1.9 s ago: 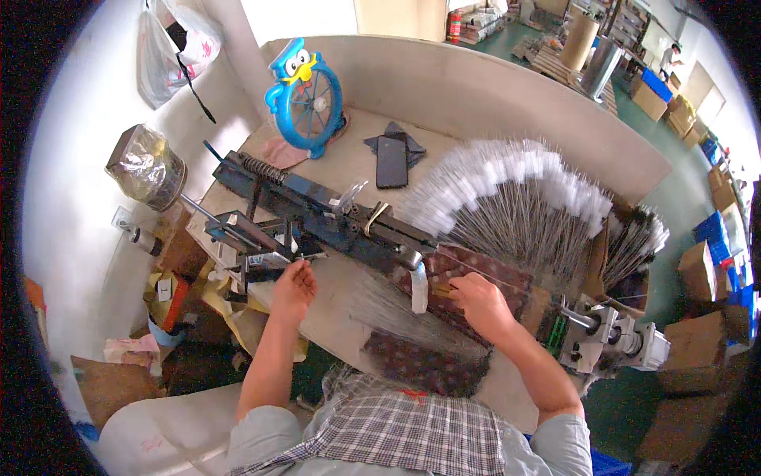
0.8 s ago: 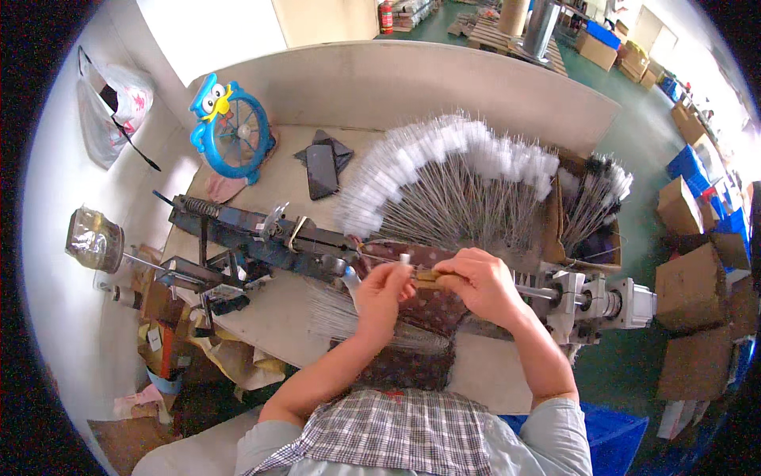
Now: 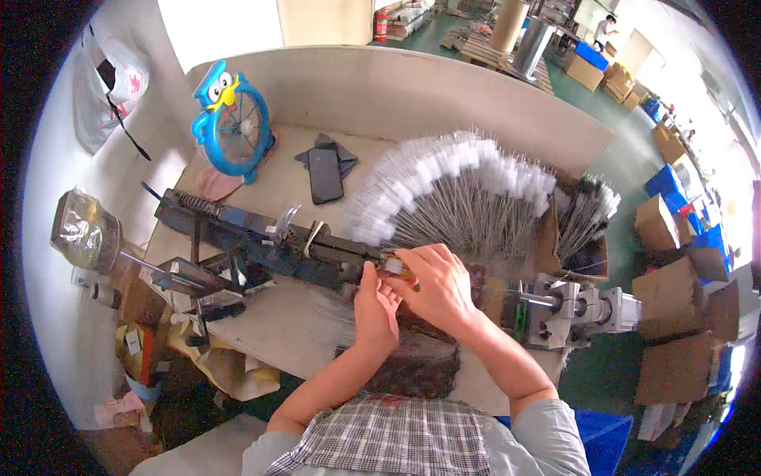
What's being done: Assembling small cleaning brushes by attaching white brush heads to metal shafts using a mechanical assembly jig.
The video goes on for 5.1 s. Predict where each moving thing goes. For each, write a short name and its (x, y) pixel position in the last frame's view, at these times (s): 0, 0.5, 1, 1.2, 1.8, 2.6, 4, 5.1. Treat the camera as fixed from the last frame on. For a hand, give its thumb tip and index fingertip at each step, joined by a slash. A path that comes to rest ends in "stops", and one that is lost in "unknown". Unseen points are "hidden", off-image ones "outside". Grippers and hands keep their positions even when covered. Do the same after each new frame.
white-taped jig lever handle: hidden hidden hidden hidden hidden hidden (386, 296) (355, 296)
white-bristle wire brush: (392, 265) (389, 265) (390, 264) (392, 265) (394, 266) (397, 270) (406, 271) (408, 240)
left hand: (365, 263)/(392, 266) (392, 273)/(393, 271) (386, 271)/(391, 269) (389, 271)/(391, 270) (393, 273)/(394, 267) (353, 272)/(390, 264) (411, 297)/(410, 305) (453, 264)/(455, 254)
right hand: (397, 278)/(401, 258) (416, 280)/(414, 267) (405, 279)/(402, 264) (405, 279)/(403, 263) (412, 282)/(412, 265) (430, 292)/(430, 282) (459, 342)/(452, 332) (504, 290)/(503, 289)

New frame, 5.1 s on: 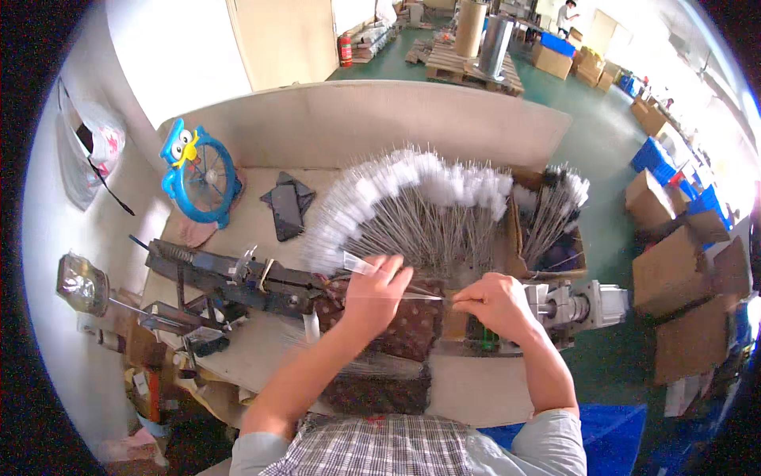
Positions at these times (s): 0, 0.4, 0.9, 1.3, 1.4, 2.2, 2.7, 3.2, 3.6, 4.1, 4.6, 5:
white-taped jig lever handle: (312, 326) (312, 326) (337, 326) (326, 324) (322, 320) (320, 326) stops
yellow bristle clamp tool: hidden hidden hidden (345, 307) (346, 304) (361, 322) (388, 289) (369, 289) (352, 291) (358, 298) hidden hidden
white bristle tuft: hidden hidden hidden hidden hidden (224, 327) (350, 302) (335, 291) (326, 296) stops
thin metal wire shaft: (410, 297) (427, 301) (425, 299) (402, 305) stops
left hand: (405, 282)/(407, 271) (319, 321)/(339, 336) (343, 322)/(334, 332) (346, 321)/(344, 322) (348, 328)/(340, 328) (230, 327)/(238, 330) (360, 310)/(368, 310) (342, 299)/(349, 299) (339, 296)/(355, 304) (327, 296)/(341, 296) (344, 298)/(347, 295) (340, 299)/(343, 296)
right hand: (459, 303)/(459, 301) (332, 299)/(334, 294) (333, 291)/(339, 287) (364, 320)/(358, 316) (359, 320)/(355, 316) (375, 325)/(362, 313) (399, 294)/(398, 282) (384, 294)/(384, 285) (356, 290)/(358, 287) (346, 301)/(346, 281) (362, 306)/(357, 291) (355, 305)/(347, 283)

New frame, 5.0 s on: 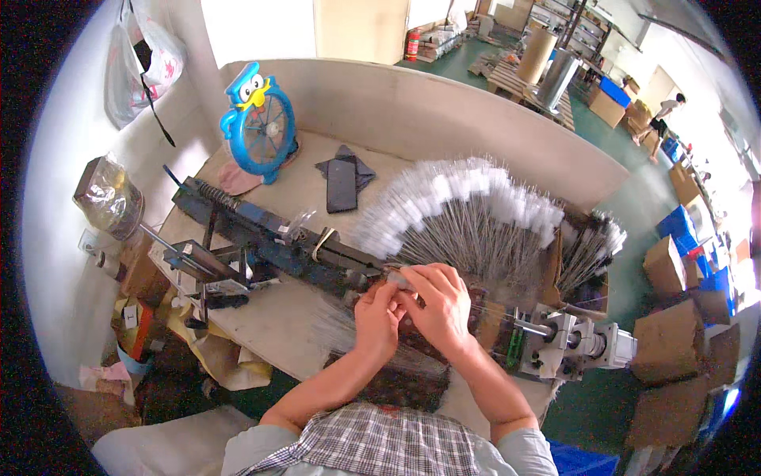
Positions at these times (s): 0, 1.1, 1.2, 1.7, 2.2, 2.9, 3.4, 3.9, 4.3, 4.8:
white bristle tuft: (397, 280) (395, 276) (396, 274) (407, 285) (418, 286) (418, 286) (418, 286) (418, 286) (412, 310) hidden
thin metal wire shaft: (463, 304) (463, 304) (463, 304) (463, 304) (463, 304) (463, 304) (463, 304) (463, 304) (436, 312) hidden
left hand: (393, 286)/(396, 284) (390, 284)/(393, 286) (394, 281)/(397, 285) (364, 280)/(398, 279) (320, 313)/(325, 306) (189, 307)/(198, 308) (357, 314)/(358, 304) (331, 304)/(363, 325) (494, 322)/(501, 305) (460, 285)/(470, 275)
right hand: (408, 294)/(409, 272) (406, 294)/(405, 276) (408, 292)/(409, 274) (430, 307)/(431, 298) (410, 362)/(406, 353) (432, 360)/(437, 355) (449, 354)/(448, 352) (443, 357)/(444, 355) (459, 365)/(458, 362) (462, 367)/(459, 356)

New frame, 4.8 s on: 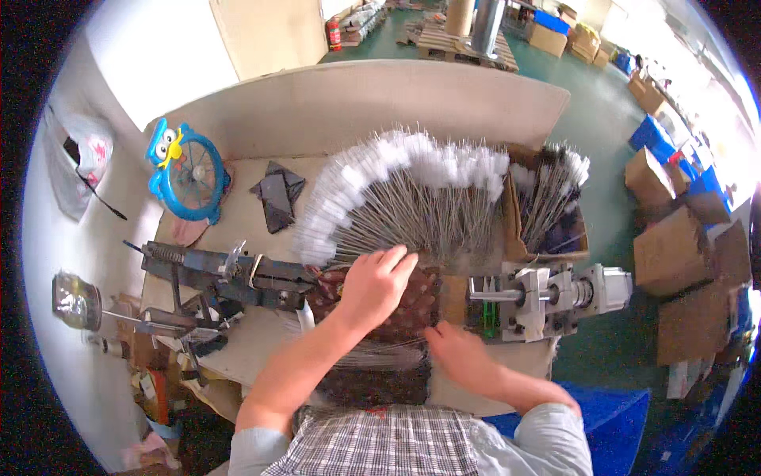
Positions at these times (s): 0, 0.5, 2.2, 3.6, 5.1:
white-taped jig lever handle: (306, 317) (306, 317) (321, 314) (323, 321) (323, 321)
yellow bristle clamp tool: (353, 294) (353, 294) hidden (398, 289) hidden
white bristle tuft: hidden hidden hidden (378, 285) (319, 284)
thin metal wire shaft: hidden (418, 256) (410, 290) stops
left hand: (405, 269)/(412, 255) (354, 347)/(354, 338) (347, 324)/(331, 316) (377, 293)/(384, 292) (330, 288)/(336, 286)
right hand: (439, 349)/(433, 339) (470, 280)/(466, 274) (354, 311)/(351, 299) (406, 297)/(404, 285) (344, 296)/(334, 281)

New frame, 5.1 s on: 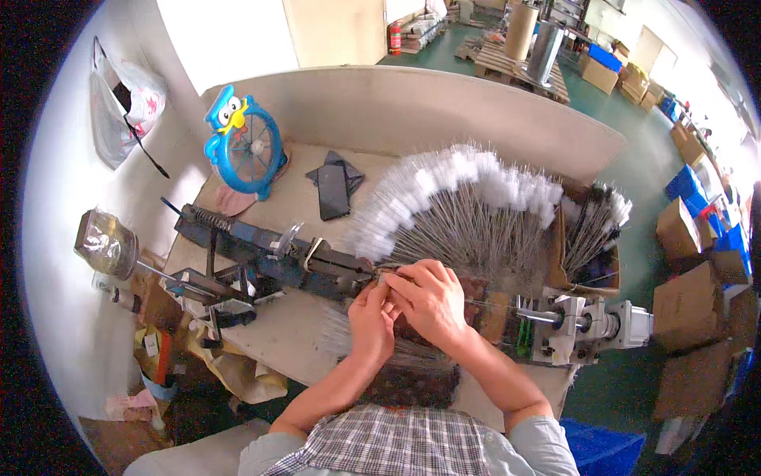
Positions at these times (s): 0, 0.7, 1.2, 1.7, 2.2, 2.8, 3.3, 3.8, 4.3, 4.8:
black bristle dispenser lever: (216, 330) (216, 330) (216, 330) (216, 330) (216, 330) (216, 330) (198, 322) (211, 330) stops
white bristle tuft: (385, 276) (377, 280) (382, 283) (388, 283) (385, 284) (407, 288) (407, 288) (407, 288) (407, 288) (414, 300)
thin metal wire shaft: (482, 305) (482, 305) (482, 305) (482, 305) (482, 305) (482, 305) (482, 305) (482, 305) (482, 305) (439, 299)
thin metal wire shaft: hidden hidden hidden hidden hidden hidden hidden hidden (473, 345) (494, 223)
left hand: (385, 284)/(390, 283) (387, 284)/(389, 284) (390, 287)/(394, 284) (389, 286)/(392, 283) (353, 283)/(390, 278) (344, 314)/(357, 307) (186, 323)/(196, 323) (382, 324)/(381, 318) (351, 332)/(376, 353) (494, 303)/(498, 293)
right hand: (398, 294)/(393, 277) (406, 294)/(400, 278) (413, 298)/(410, 281) (408, 294)/(405, 275) (427, 304)/(428, 294) (445, 357)/(450, 356) (465, 345)/(466, 343) (476, 358)/(469, 349) (522, 346)/(521, 340) (530, 297)/(526, 283)

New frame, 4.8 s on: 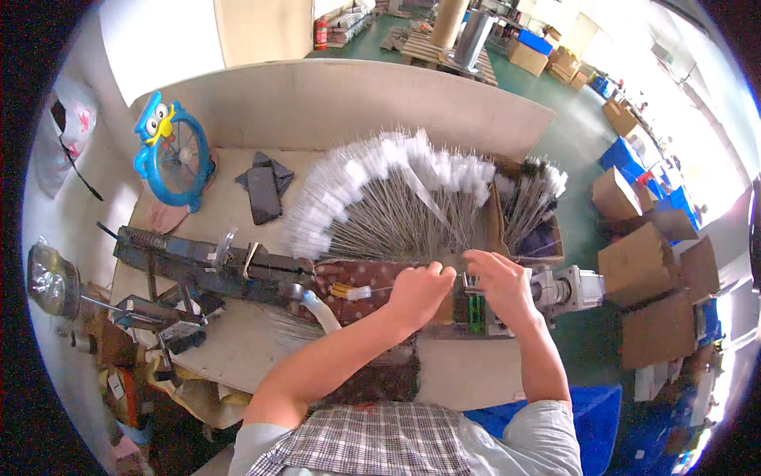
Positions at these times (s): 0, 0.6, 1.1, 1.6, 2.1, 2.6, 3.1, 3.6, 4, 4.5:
yellow bristle clamp tool: (341, 290) hidden hidden (344, 293) (352, 295) (359, 312) (380, 285) (354, 272) (346, 282) (341, 281)
thin metal wire shaft: (430, 205) (450, 283) (425, 288) (374, 285) (374, 285) (374, 285) (374, 285) hidden hidden hidden
white bristle tuft: hidden hidden hidden hidden hidden (211, 316) (362, 282) (329, 276) stops
left hand: (441, 284)/(443, 273) (352, 324)/(351, 318) (331, 305)/(330, 326) (327, 306)/(325, 311) (252, 307)/(258, 310) (209, 321)/(214, 323) (356, 293)/(363, 293) (328, 285)/(335, 286) (330, 283)/(342, 292) (308, 282)/(324, 279)
right hand: (477, 273)/(471, 260) (337, 284)/(338, 281) (322, 279)/(328, 275) (369, 313)/(363, 303) (356, 306)/(352, 288) (370, 313)/(359, 302) (398, 288)/(394, 274) (369, 274)/(372, 267) (348, 275)/(349, 271) (341, 287)/(341, 263)

